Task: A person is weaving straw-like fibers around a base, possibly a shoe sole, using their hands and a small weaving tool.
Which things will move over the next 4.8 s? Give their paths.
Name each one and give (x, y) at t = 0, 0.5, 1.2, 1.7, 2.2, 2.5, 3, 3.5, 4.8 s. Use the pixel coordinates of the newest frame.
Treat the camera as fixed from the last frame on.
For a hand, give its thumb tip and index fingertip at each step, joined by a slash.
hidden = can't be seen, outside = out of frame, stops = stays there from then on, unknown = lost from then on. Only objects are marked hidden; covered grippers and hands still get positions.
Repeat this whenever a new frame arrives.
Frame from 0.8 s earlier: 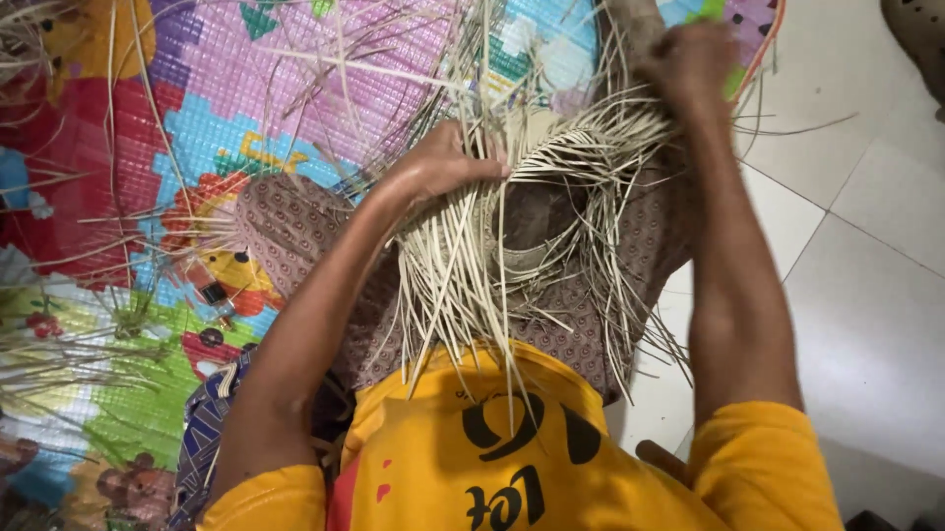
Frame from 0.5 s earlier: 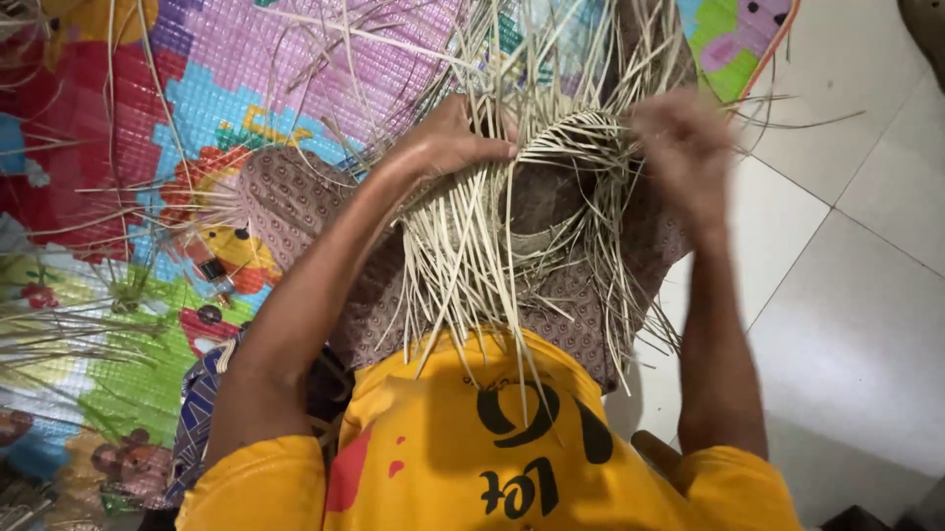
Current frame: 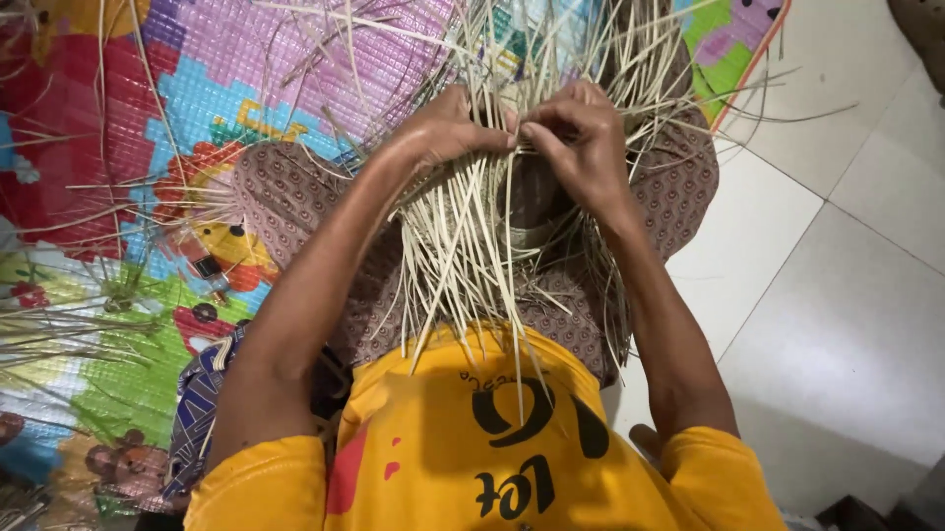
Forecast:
left hand: (514, 149)/(464, 91) (521, 142)/(495, 122) (526, 144)/(481, 90) (513, 146)/(496, 93) (524, 138)/(502, 131) (508, 132)/(495, 104) (525, 126)/(491, 83) (514, 138)/(508, 111) (518, 140)/(509, 108)
right hand: (529, 124)/(529, 125) (560, 159)/(558, 163) (558, 156)/(563, 150) (553, 31)/(559, 42) unknown

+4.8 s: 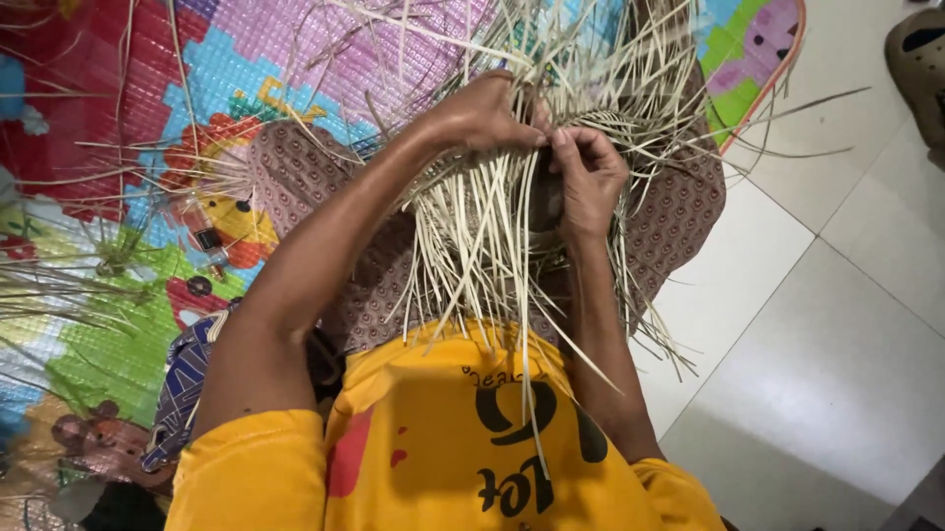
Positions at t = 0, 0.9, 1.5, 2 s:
left hand: (535, 142)/(527, 111) (541, 130)/(497, 70) (551, 126)/(500, 82) (494, 157)/(482, 155)
right hand: (555, 138)/(560, 138) (544, 163)/(548, 134) (498, 249)/(495, 251) (399, 201)/(392, 158)

